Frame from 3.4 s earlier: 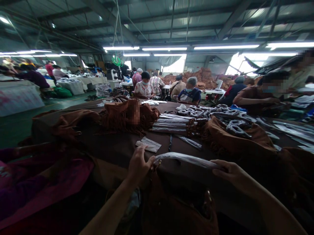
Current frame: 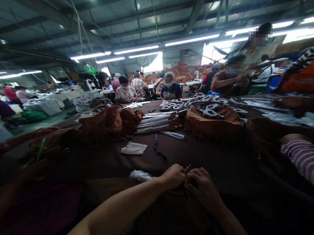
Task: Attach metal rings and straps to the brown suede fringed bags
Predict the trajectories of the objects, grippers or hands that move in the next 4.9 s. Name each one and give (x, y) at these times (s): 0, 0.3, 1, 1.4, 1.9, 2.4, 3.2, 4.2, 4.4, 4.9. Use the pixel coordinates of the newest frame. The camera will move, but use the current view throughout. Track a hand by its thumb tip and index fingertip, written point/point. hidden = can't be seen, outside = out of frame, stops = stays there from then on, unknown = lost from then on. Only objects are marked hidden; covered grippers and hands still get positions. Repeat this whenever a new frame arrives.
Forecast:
short white-wrapped handle strap: (142, 176) (140, 174) (140, 174) (147, 180) (138, 169) (137, 173) (140, 173) (143, 170) (143, 170) (133, 182)
left hand: (193, 174)/(186, 180) (188, 177)/(186, 180) (192, 176)/(185, 180) (187, 170)/(186, 178) unknown
right hand: (186, 183)/(186, 179) (184, 186)/(184, 177) (186, 182)/(186, 179) (184, 184)/(189, 171) (187, 190)/(183, 177) (185, 187)/(183, 181) (187, 183)/(186, 181) (186, 184)/(186, 180) (186, 185)/(185, 180) (186, 185)/(187, 183)

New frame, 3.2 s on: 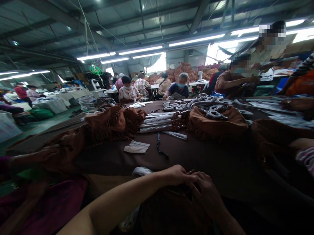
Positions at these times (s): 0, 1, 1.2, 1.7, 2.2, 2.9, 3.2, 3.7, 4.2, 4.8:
brown suede fringed bag: (171, 211) (170, 216) (171, 216) (170, 217) (172, 219) (171, 217) (172, 217) (167, 217) (170, 221) (167, 224)
short white-wrapped handle strap: (142, 171) (146, 168) (145, 168) (136, 179) (144, 179) (142, 178) (143, 181) (133, 178) (139, 183) (128, 186)
left hand: (197, 177)/(187, 184) (185, 186)/(185, 182) (184, 186)/(184, 183) (186, 184)/(185, 185) (184, 183)/(184, 183) (187, 182)/(186, 182) (184, 181)/(184, 181) (183, 186)/(182, 185) (181, 187)/(179, 185) (181, 195)/(175, 190)
right hand: (190, 183)/(188, 181) (188, 184)/(188, 180) (188, 184)/(188, 180) (189, 185)/(189, 183) (188, 185)/(190, 183) (186, 184)/(189, 184) (186, 179)/(188, 186) (183, 186)/(184, 193) (184, 184)/(185, 192) (177, 192)/(179, 197)

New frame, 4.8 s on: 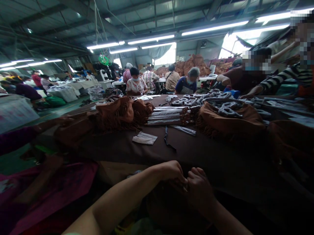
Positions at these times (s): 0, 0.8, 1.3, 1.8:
brown suede fringed bag: (174, 210) (176, 209) (181, 207) (181, 205)
short white-wrapped handle strap: (137, 172) (142, 180) (145, 176) (145, 171)
left hand: (189, 186)/(183, 181) (194, 179)/(190, 182) (198, 178)/(191, 180) (201, 180)/(191, 177)
right hand: (184, 183)/(186, 188) (191, 179)/(193, 184) (191, 177)/(196, 182) (189, 182)/(192, 182)

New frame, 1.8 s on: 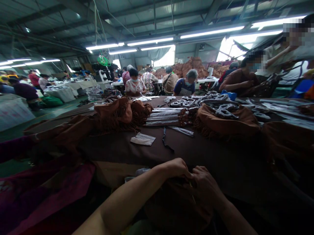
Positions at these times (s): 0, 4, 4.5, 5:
brown suede fringed bag: (178, 206) (172, 180) (174, 190) (164, 203)
gold metal ring: hidden hidden (158, 167) (164, 180)
left hand: (197, 180)/(188, 177) (162, 145)/(158, 143) (164, 172)/(162, 166) (168, 185)/(165, 179)

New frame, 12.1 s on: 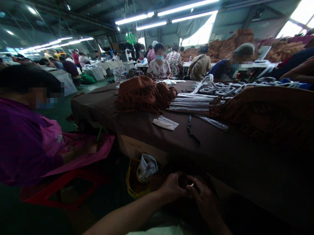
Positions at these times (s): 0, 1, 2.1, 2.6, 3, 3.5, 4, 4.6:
brown suede fringed bag: (183, 206) (182, 204) hidden hidden hidden (179, 194) (182, 198) (181, 202)
gold metal ring: (190, 185) (190, 177) hidden hidden hidden (183, 175) (182, 176) (183, 179)
long white-wrapped strap: hidden hidden (189, 107) (190, 107) (191, 109) (201, 142) (224, 216) (209, 213)
right hand: (190, 185)/(189, 177) (191, 180)/(188, 173) (171, 110)/(171, 110) (170, 109)/(172, 109) (168, 110)/(171, 110) (176, 143)/(182, 144) (186, 181)/(191, 189) (182, 182)/(191, 190)

